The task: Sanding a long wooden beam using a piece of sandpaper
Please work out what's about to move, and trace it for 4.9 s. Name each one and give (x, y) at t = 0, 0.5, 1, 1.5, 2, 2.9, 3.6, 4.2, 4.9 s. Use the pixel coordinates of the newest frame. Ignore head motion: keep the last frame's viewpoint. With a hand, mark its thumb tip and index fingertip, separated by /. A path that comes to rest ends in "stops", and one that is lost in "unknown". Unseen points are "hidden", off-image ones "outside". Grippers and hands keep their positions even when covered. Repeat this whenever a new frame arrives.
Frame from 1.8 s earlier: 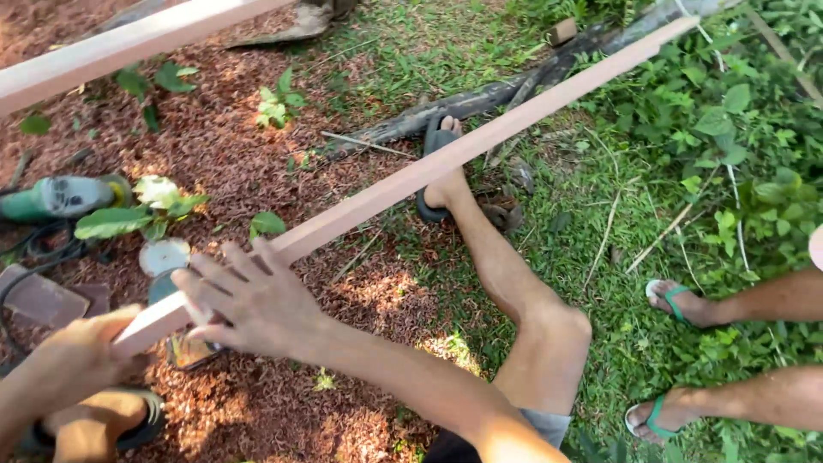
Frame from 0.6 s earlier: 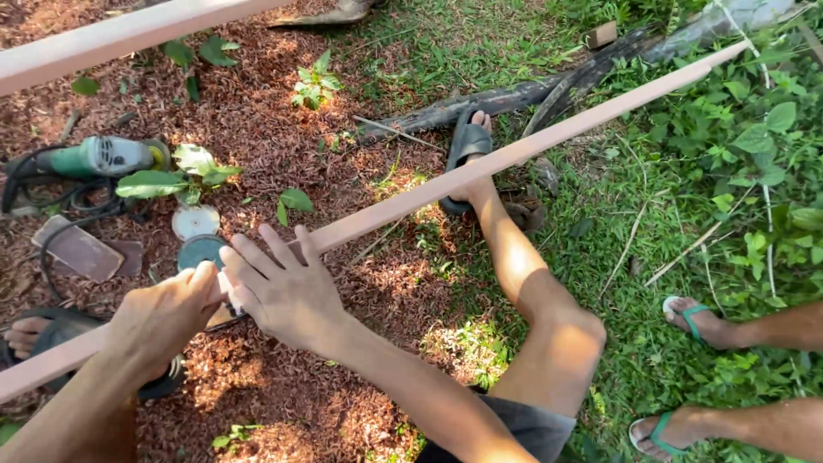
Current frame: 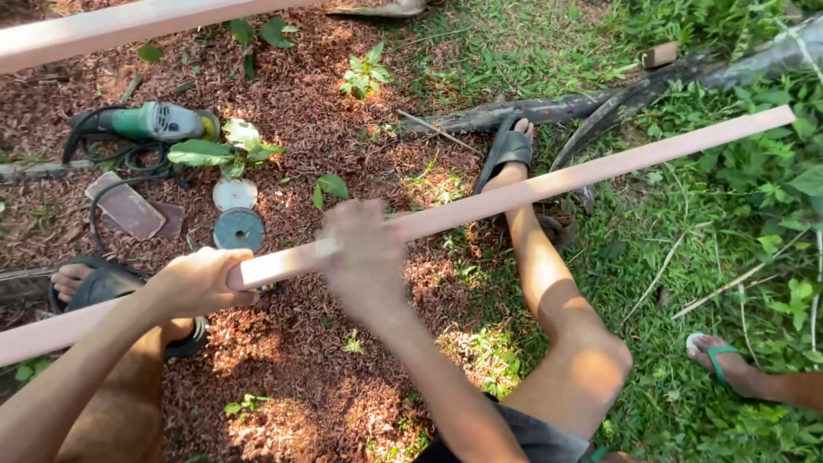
long wooden beam: (418, 224) (377, 234) (370, 237) (389, 204) (386, 207) (375, 218) (379, 215) (355, 226) (360, 227)
piece of sandpaper: (337, 247) (457, 201) (484, 194) (315, 238) (224, 269) (409, 205) (467, 187) (384, 216) (399, 219)
left hand: (254, 301)/(248, 273) (253, 302)/(243, 269) (232, 303)/(217, 286) (210, 280)/(203, 263) (209, 278)/(196, 274) (202, 287)/(198, 268) (199, 290)/(192, 271) (197, 297)/(186, 271) (218, 289)/(193, 280)
right hand: (329, 258)/(334, 222) (411, 202)/(429, 178) (454, 216)/(477, 174) (310, 252)/(313, 209) (230, 289)/(224, 243) (389, 232)/(393, 192) (467, 226)/(450, 180) (407, 250)/(377, 201) (406, 250)/(393, 200)

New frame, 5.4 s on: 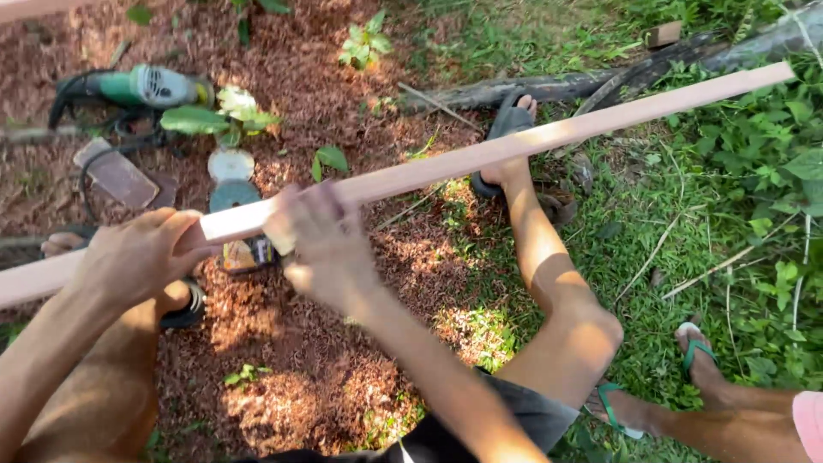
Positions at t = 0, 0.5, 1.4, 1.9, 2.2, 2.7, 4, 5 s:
long wooden beam: (392, 180) (373, 192) (366, 185) (369, 178) (402, 172) (373, 178) (363, 177) (390, 177)
piece of sandpaper: (285, 225) (492, 155) (469, 158) (460, 162) (327, 199) (490, 152) (447, 163) (255, 223)
left hand: (217, 250)/(194, 235) (223, 247)/(177, 249) (168, 253)/(161, 226) (165, 252)/(161, 219) (167, 254)/(161, 222) (156, 254)/(154, 226) (187, 250)/(179, 213) (195, 244)/(192, 228)
right hand: (307, 261)/(298, 206) (458, 179)/(494, 133) (433, 190)/(460, 139) (438, 194)/(444, 141) (326, 235)/(320, 173) (487, 189)/(475, 131) (448, 183)/(429, 141) (279, 259)/(251, 211)

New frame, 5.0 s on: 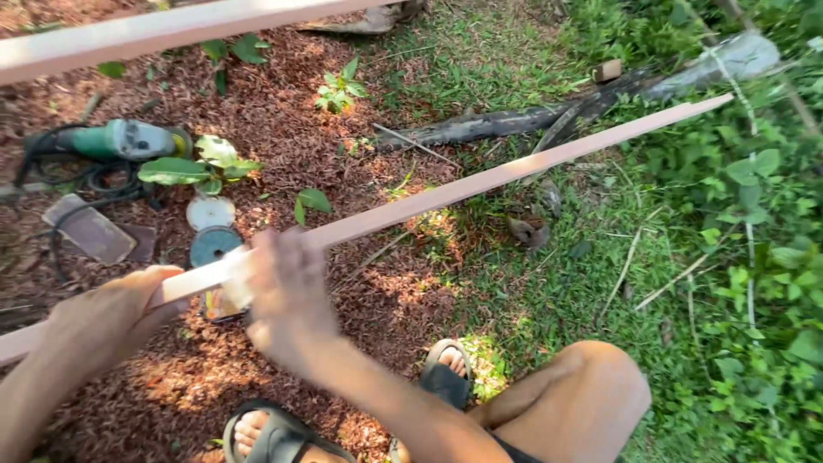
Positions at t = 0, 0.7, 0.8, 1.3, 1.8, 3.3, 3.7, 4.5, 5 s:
long wooden beam: (373, 220) (371, 218) (374, 218) (302, 242) (377, 214) (369, 220) (361, 225) (411, 219) (384, 224)
piece of sandpaper: (247, 277) (240, 294) (250, 286) (380, 217) (510, 181) (286, 277) (457, 195) (345, 254) (519, 176)
left hand: (183, 302)/(179, 285) (186, 305)/(167, 297) (181, 306)/(166, 299) (221, 297)/(214, 264) (239, 284)/(233, 260) (217, 279)/(208, 282) (212, 289)/(179, 306) (260, 296)/(230, 303) (248, 288)/(216, 299)
right hand: (271, 310)/(243, 265) (270, 315)/(258, 272) (293, 303)/(257, 271) (372, 253)/(378, 208) (483, 209)/(499, 171) (328, 271)/(290, 243) (476, 227)/(438, 188) (380, 284)/(342, 237) (508, 218)/(497, 178)

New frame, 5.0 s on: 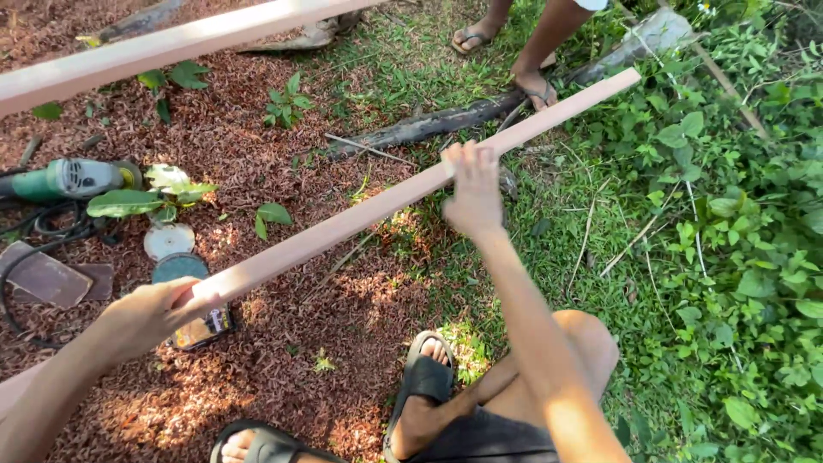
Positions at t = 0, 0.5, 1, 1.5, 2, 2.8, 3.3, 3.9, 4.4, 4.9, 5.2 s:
long wooden beam: (341, 226) (347, 226) (355, 233) (353, 234) (348, 236) (374, 219) (345, 240) (334, 243) (336, 243) (345, 240) (327, 251)
piece of sandpaper: (457, 162) (408, 188) (272, 290) (268, 297) (423, 187) (323, 265) (378, 224) (380, 217) (468, 176) (412, 198) (360, 231)
left hand: (214, 304)/(183, 320) (211, 310)/(183, 315) (222, 330)/(182, 321) (223, 333)/(183, 318) (230, 328)/(191, 323) (219, 334)/(211, 300) (223, 330)/(212, 313) (228, 323)/(201, 328) (229, 324)/(202, 330) (224, 329)/(199, 336) (237, 326)/(208, 316)
right hand: (453, 202)/(437, 167) (416, 225)/(392, 187) (311, 315)/(273, 267) (290, 331)/(268, 268) (423, 235)/(412, 186) (355, 270)/(332, 260) (398, 260)/(374, 209) (402, 250)/(369, 218) (462, 220)/(457, 167) (438, 238)/(395, 198) (393, 245)/(347, 227)

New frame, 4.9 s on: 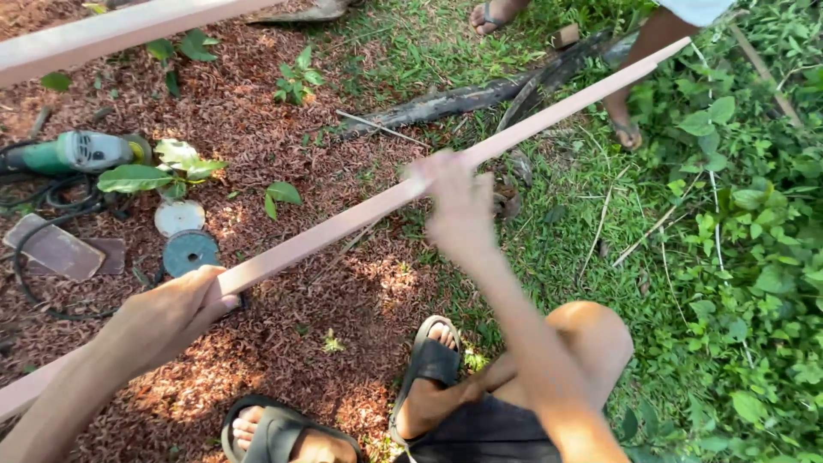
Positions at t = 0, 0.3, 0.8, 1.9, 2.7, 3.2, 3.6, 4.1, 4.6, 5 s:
long wooden beam: (354, 217) (335, 229) (352, 214) (326, 216) (311, 224) (260, 249) (189, 282) (111, 325) (99, 328) (131, 312)
piece of sandpaper: (424, 176) (370, 209) (508, 137) (382, 183) (438, 158) (349, 198) (334, 206) (268, 240) (326, 217) (372, 200)
left hand: (231, 303)/(207, 310) (245, 300)/(216, 289) (234, 297)/(196, 303) (194, 302)/(181, 280) (200, 320)/(197, 295) (200, 363)/(195, 327) (115, 352)/(107, 325) (49, 312)/(67, 306) (5, 302)/(17, 288) (4, 343)/(13, 326)
right hand: (450, 219)/(407, 176) (403, 224)/(357, 204) (502, 189)/(487, 128) (407, 227)/(372, 181) (427, 206)/(422, 151) (369, 230)/(341, 187) (345, 248)/(326, 202) (292, 268)/(258, 227) (114, 398)/(75, 378) (368, 248)/(347, 190)

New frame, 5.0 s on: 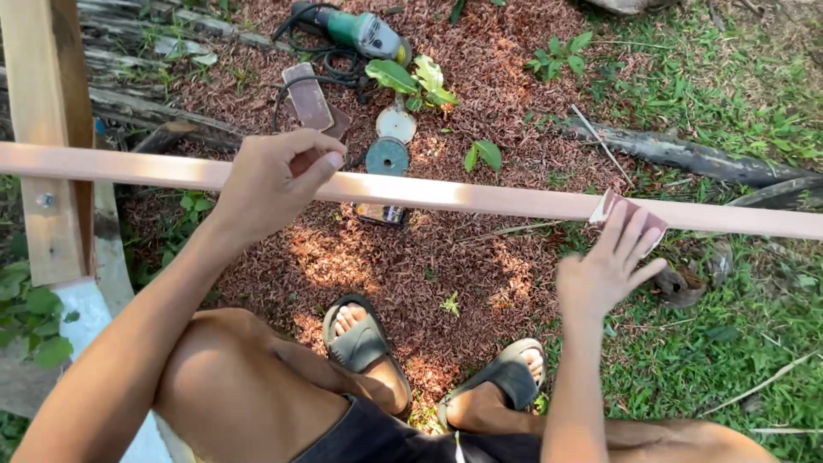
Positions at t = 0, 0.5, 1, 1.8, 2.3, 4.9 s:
long wooden beam: (411, 192) (542, 197) (523, 200) (546, 202) (498, 201) (228, 205)
piece of sandpaper: (626, 216) (412, 182) (557, 198) (600, 191) (559, 196) (137, 168)
left hand: (332, 161)/(343, 152) (388, 160)/(389, 154) (401, 162)/(405, 153) (387, 174)/(388, 169) (366, 179)/(368, 174) (219, 226)/(195, 181)
right hand: (579, 255)/(613, 193) (435, 240)/(418, 197) (553, 259)/(551, 189) (580, 239)/(596, 181) (545, 253)/(545, 186) (409, 46)/(390, 5)

